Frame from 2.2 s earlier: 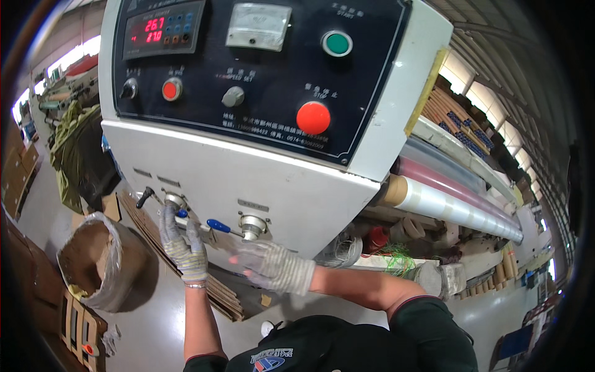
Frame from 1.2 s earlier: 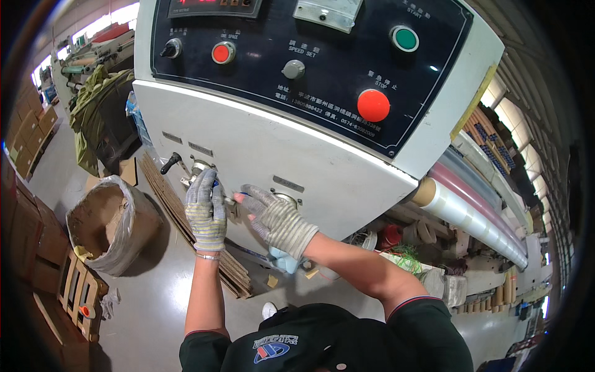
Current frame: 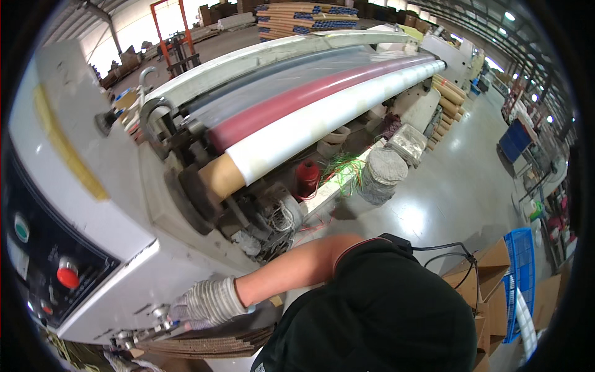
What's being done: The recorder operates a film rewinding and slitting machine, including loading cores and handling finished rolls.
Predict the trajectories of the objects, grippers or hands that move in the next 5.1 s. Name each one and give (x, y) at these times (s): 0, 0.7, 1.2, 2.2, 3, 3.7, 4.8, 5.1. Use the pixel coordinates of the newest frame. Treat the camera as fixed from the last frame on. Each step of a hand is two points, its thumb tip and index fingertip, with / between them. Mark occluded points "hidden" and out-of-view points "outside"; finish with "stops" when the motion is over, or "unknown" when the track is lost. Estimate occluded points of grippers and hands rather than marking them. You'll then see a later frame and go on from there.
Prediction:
white film roll: (325, 119) (325, 119) (333, 104) (371, 108) (409, 103) (387, 90) (397, 82) (418, 76)
yellow utility knife: hidden (327, 39) (302, 40) hidden hidden (332, 36) hidden hidden
left hand: (104, 347)/(108, 339) (283, 191)/(254, 193) (271, 184)/(253, 176) (324, 144)/(306, 151) (389, 97)/(368, 112) (391, 100)/(377, 104) (381, 92)/(371, 80) (426, 104)/(420, 96)
right hand: (190, 324)/(174, 313) (331, 34)/(331, 39) (304, 44)/(301, 44) (361, 94)/(358, 96) (426, 49)/(424, 46) (341, 42)/(333, 40) (394, 76)/(382, 81) (419, 64)/(417, 70)

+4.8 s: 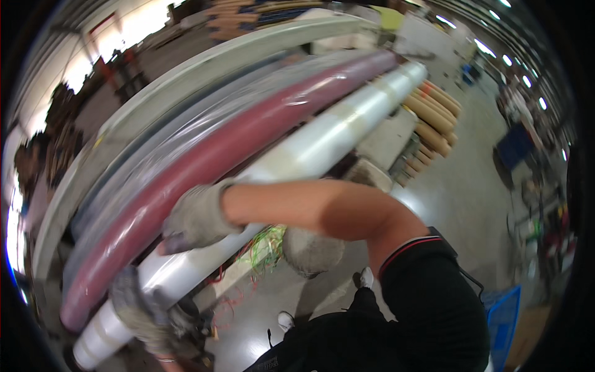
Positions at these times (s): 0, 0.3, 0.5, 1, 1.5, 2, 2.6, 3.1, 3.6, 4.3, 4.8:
white film roll: (256, 186) (344, 135) (380, 101) (416, 76) (441, 69) (461, 105) (506, 208) (516, 284) (493, 361) hidden hidden
left hand: (154, 289)/(130, 271) (338, 225)/(329, 204) (272, 190)/(251, 175) (407, 105)/(396, 95) (418, 77)/(403, 78) (464, 112)/(450, 107) (513, 247)/(502, 238) (511, 316)/(500, 318) (500, 332)/(491, 332) (468, 304)/(464, 306) (454, 212)/(448, 213)
right hand: (168, 253)/(178, 236) (347, 105)/(349, 111) (416, 71)/(412, 68) (438, 65)/(430, 67) (456, 65)/(444, 63) (486, 89)/(477, 90) (504, 130)/(492, 131) (510, 150)/(503, 156) (511, 292)/(502, 298) (493, 256)/(486, 255) (464, 155)/(459, 142)

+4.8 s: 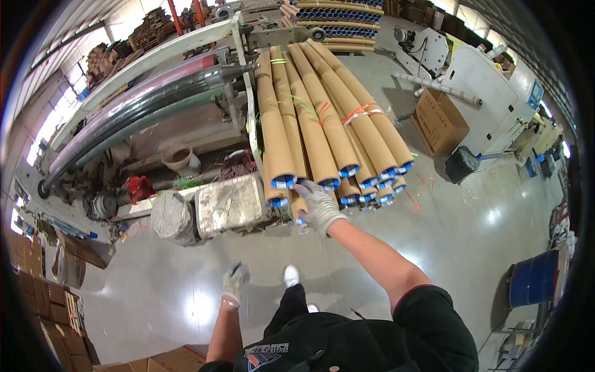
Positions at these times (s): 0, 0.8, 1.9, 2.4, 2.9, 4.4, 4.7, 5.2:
long cardboard core: (299, 200) (347, 89) (218, 83) (137, 110) (86, 147) hidden hidden hidden
left hand: (242, 267)/(241, 263) (338, 121)/(325, 101) (212, 175)/(192, 157) (173, 297)/(169, 301) (124, 253)/(124, 255) (91, 317)/(93, 318) (63, 288)/(65, 290) (66, 277)/(70, 283)
right hand: (300, 212)/(298, 185) (380, 110)/(373, 107) (267, 93)/(262, 85) (139, 121)/(132, 103) (75, 160)/(74, 151) (19, 245)/(21, 256) (23, 241)/(24, 252) (70, 249)/(74, 249)

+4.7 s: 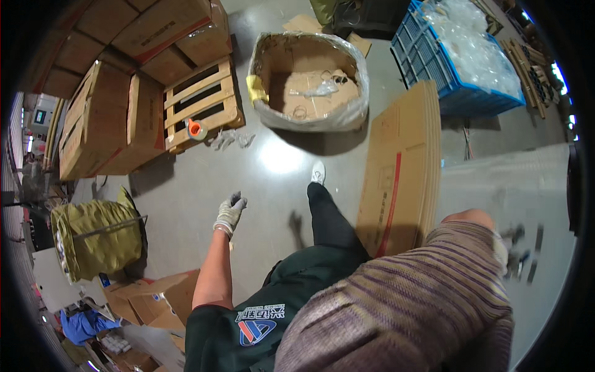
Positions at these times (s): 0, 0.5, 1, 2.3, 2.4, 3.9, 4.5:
tape-wrapped cardboard box with yellow patch: (309, 84) (299, 85) (285, 49) outside outside outside (143, 2)
left hand: (240, 203)/(236, 197) (259, 120)/(250, 129) (245, 66)/(242, 67) unknown

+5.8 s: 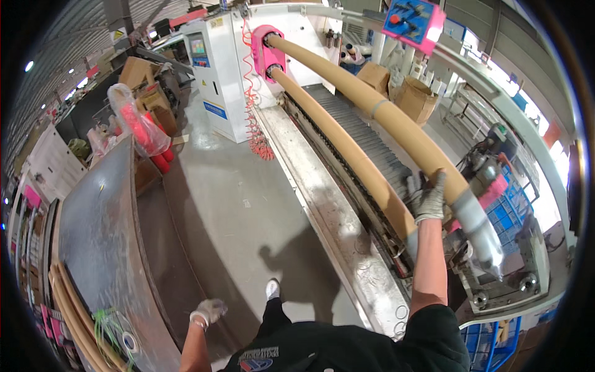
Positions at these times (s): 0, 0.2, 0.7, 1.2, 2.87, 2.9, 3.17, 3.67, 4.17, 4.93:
short cardboard tube: (442, 175) (442, 178) (431, 172) (437, 162) outside stops
short cardboard tube: (390, 119) (390, 119) (390, 119) (374, 139) outside outside outside outside stops
short cardboard tube: (335, 76) (335, 76) (335, 76) (316, 75) (481, 338) (479, 347) outside outside (462, 365) (462, 365)
short cardboard tube: (288, 48) (288, 48) (288, 48) (286, 52) (434, 322) (434, 322) (434, 322) (434, 322) (419, 318) (450, 351)
left hand: (227, 306)/(223, 299) (225, 202)/(222, 198) (285, 60)/(284, 68) (288, 47)/(291, 50) (480, 368)/(478, 353) outside/(471, 364) outside (419, 336)/(425, 331) (404, 329)/(404, 328) outside
right hand: (444, 169)/(429, 168) (446, 172)/(437, 165) (440, 176)/(440, 169) (430, 155)/(434, 162) outside outside outside outside outside (456, 356)/(447, 355)

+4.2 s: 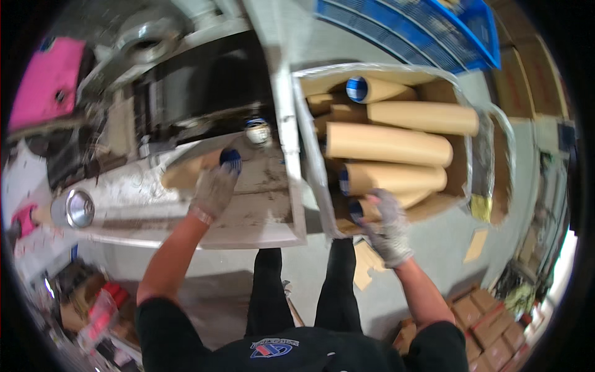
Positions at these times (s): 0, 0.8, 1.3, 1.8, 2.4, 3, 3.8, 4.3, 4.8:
short cardboard tube: (200, 168) (364, 89) hidden hidden hidden hidden hidden hidden hidden
short cardboard tube: (72, 191) (72, 191) (72, 191) (69, 185) (62, 207) (80, 217) (445, 161) (512, 191) (490, 147)
short cardboard tube: (55, 200) (55, 200) (55, 200) (55, 200) (55, 200) (74, 205) (196, 146) (431, 167) (427, 171)
short cardboard tube: (45, 208) (45, 208) (45, 208) (45, 208) (45, 208) (56, 208) (83, 189) (295, 171) (300, 199)
short cardboard tube: (37, 217) (37, 217) (37, 217) (37, 217) (37, 217) (47, 211) (51, 211) (110, 200) (196, 289)
left hand: (227, 182)/(227, 179) (341, 320)/(341, 298) (234, 333)/(227, 316) (106, 297)/(100, 285) (42, 225)/(45, 224) (40, 210)/(43, 200) (47, 204)/(62, 184) (99, 201)/(133, 164) (212, 305)/(219, 253)
right hand: (362, 223)/(367, 195) (396, 76)/(384, 84) (247, 185)/(245, 181) (60, 190)/(69, 191) (53, 206)/(63, 187) (70, 201)/(80, 179) (411, 151)/(393, 121) (507, 181)/(496, 173) (488, 172)/(482, 166)

